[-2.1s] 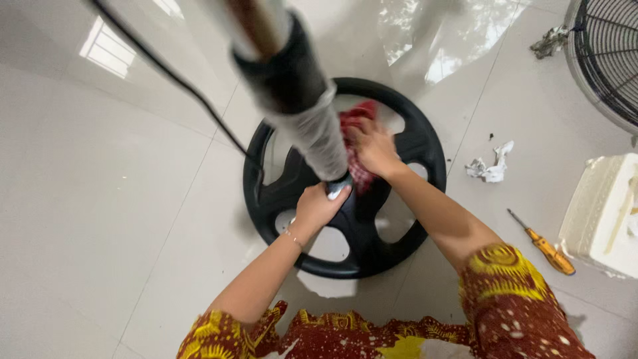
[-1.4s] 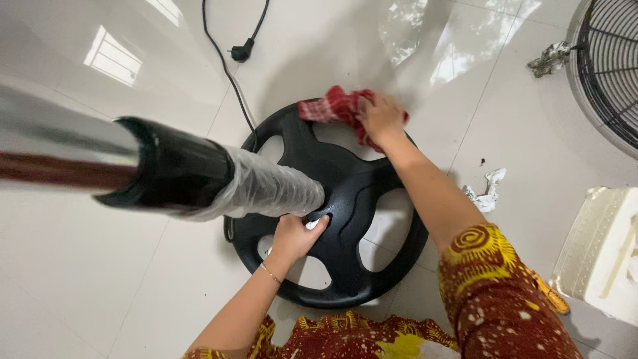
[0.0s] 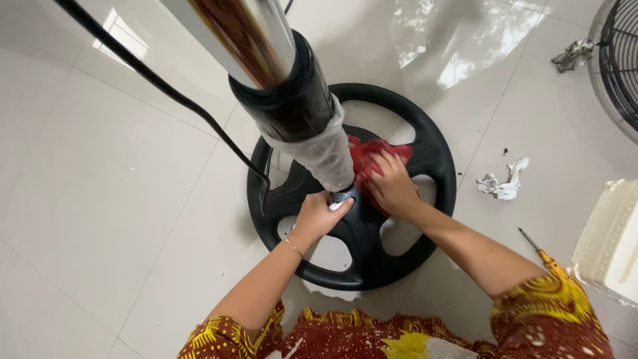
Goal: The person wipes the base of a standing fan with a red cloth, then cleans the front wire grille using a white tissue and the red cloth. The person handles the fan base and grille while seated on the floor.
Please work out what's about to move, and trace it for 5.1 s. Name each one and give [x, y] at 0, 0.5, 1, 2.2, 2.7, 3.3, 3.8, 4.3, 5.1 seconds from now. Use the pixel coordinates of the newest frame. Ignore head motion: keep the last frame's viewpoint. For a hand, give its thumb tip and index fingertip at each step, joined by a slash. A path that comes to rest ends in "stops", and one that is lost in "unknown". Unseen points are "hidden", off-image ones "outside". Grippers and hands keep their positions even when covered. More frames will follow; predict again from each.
red checked cloth: [377, 163] [317, 88] [418, 130] [373, 210] [353, 134] [317, 190] [326, 210] [376, 254] [398, 101]
small clear spray bottle: [335, 206] [331, 206] [340, 203] hidden [307, 254] [313, 262] [306, 261] [310, 253] [351, 196]
left hand: [351, 200]/[330, 207] [347, 200]/[329, 208] [356, 197]/[336, 202] [310, 249]/[307, 266] [317, 249]/[277, 243] [322, 254]/[284, 249] [315, 252]/[281, 246] [323, 252]/[298, 240] [377, 98]/[323, 39]
right hand: [371, 185]/[369, 173] [321, 102]/[323, 93] [413, 162]/[416, 155] [386, 225]/[361, 218] [350, 134]/[349, 119] [316, 198]/[313, 198] [333, 245]/[325, 244] [358, 277]/[347, 279] [371, 78]/outside

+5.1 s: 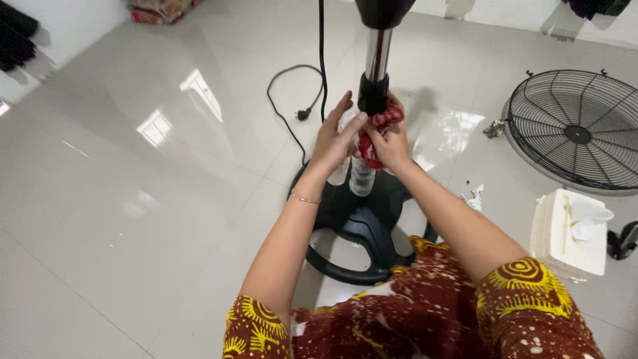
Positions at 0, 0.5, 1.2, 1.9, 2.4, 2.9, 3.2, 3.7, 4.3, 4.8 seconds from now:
red checked cloth: [376, 133] [435, 138] [397, 143] [399, 149] [410, 177] [391, 177] [403, 237] [371, 227] [612, 217] outside
small clear spray bottle: [340, 165] [356, 171] [338, 214] [328, 218] [330, 218] [348, 209] [328, 212] [334, 205] [334, 222] [289, 244]
black wire fan grille: [577, 134] [577, 134] [577, 134] [577, 134] [577, 134] [577, 134] [577, 134] [577, 134] [577, 134] outside
left hand: [363, 114]/[348, 91] [375, 167]/[340, 151] [367, 208]/[342, 182] [359, 212]/[336, 184] [361, 212]/[337, 182] [361, 205]/[339, 182] [342, 192]/[331, 186] [356, 188]/[344, 188] [364, 206]/[344, 202] [315, 214]/[299, 222]
right hand: [365, 118]/[382, 85] [427, 117]/[450, 98] [385, 146]/[394, 133] [397, 156]/[396, 140] [402, 190]/[409, 165] [382, 192]/[380, 177] [399, 255]/[383, 239] [379, 237]/[365, 217] [610, 216]/[632, 199] [629, 189]/[632, 190]

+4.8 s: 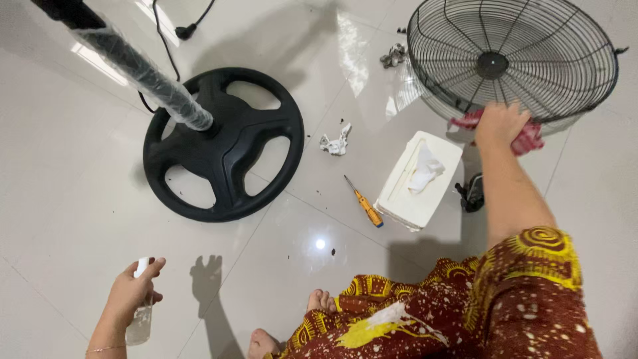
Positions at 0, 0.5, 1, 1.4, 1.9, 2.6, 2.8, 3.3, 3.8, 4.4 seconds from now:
red checked cloth: [503, 131] [592, 13] [385, 103] [57, 356] [102, 309] [161, 300] [183, 323] [200, 338] [209, 307] [228, 247]
small clear spray bottle: [141, 307] [148, 310] outside outside outside outside outside outside outside [225, 264]
black wire fan grille: [491, 65] [542, 57] [243, 189] [70, 328] outside outside outside [89, 347] [89, 340] [89, 340]
white tissue sheet: [426, 169] [426, 169] [426, 169] hidden hidden hidden hidden hidden hidden [438, 144]
left hand: [161, 259]/[154, 265] [170, 263]/[166, 262] [75, 322]/[112, 287] outside outside outside outside outside outside [236, 251]/[218, 249]
right hand: [490, 111]/[492, 112] [556, 25]/[562, 11] [268, 218]/[247, 196] [72, 355]/[14, 353] [109, 325]/[84, 334] [169, 319]/[150, 325] [186, 339]/[167, 342] [204, 356]/[185, 358] [227, 313]/[202, 293] [402, 170]/[414, 158]

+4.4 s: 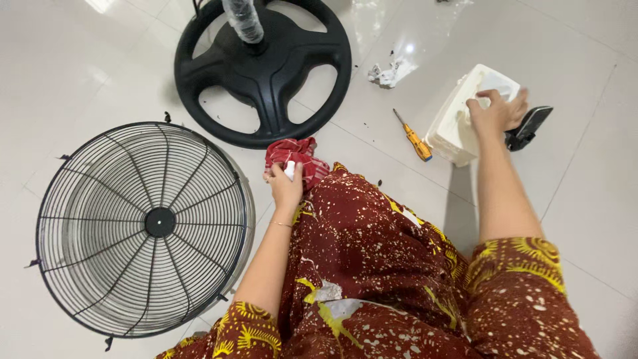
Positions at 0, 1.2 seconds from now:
red checked cloth: [294, 160] [308, 156]
small clear spray bottle: [289, 176] [317, 183]
black wire fan grille: [159, 221] [180, 216]
white tissue sheet: [493, 92] [447, 100]
left hand: [300, 165]/[281, 163] [250, 265]/[249, 262]
right hand: [467, 104]/[480, 93] [461, 88]/[467, 67]

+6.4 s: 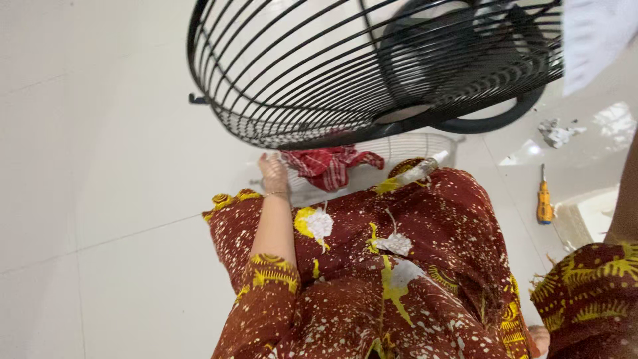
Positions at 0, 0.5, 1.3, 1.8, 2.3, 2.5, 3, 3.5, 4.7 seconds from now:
black wire fan grille: [394, 85] [380, 86] [330, 92] [332, 85] [333, 79] [338, 73] [340, 82] [326, 80] [313, 73]
white tissue sheet: hidden hidden [334, 49] outside [387, 15] outside outside outside outside
left hand: [255, 171]/[256, 157] [134, 94]/[135, 63] [242, 16]/[248, 32] [252, 19]/[251, 28] [239, 27]/[256, 25] [245, 27]/[253, 32] [255, 27]/[243, 32] [235, 26]/[225, 25] [209, 47]/[217, 16]

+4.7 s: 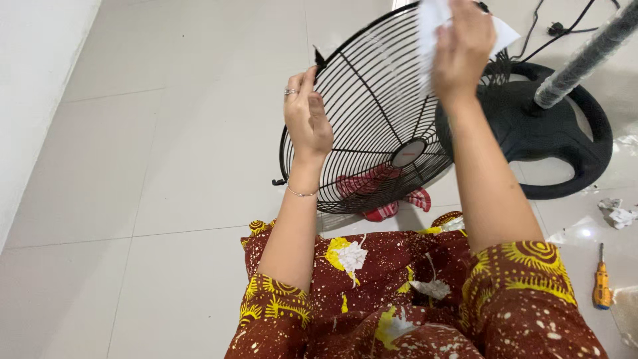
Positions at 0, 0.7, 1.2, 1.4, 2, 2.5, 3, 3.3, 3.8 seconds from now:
black wire fan grille: [391, 122] [403, 124] [394, 119] [399, 118] [397, 121] [405, 119] [398, 120] [404, 119] [428, 124]
white tissue sheet: [454, 38] [396, 71] [361, 115] [356, 129] [340, 128] [486, 50] [412, 35] [485, 39] [534, 44]
left hand: [312, 92]/[317, 66] [315, 101]/[307, 65] [320, 87]/[294, 65] [317, 90]/[297, 65] [318, 90]/[301, 67] [312, 107]/[300, 69] [318, 108]/[294, 72] [327, 113]/[301, 77] [362, 108]/[334, 71]
right hand: [446, 32]/[452, 5] [371, 89]/[398, 63] [332, 145]/[343, 117] [331, 161]/[331, 138] [314, 166]/[314, 140] [471, 61]/[491, 36] [388, 57]/[407, 28] [515, 5]/[489, 6] [556, 42]/[560, 27]

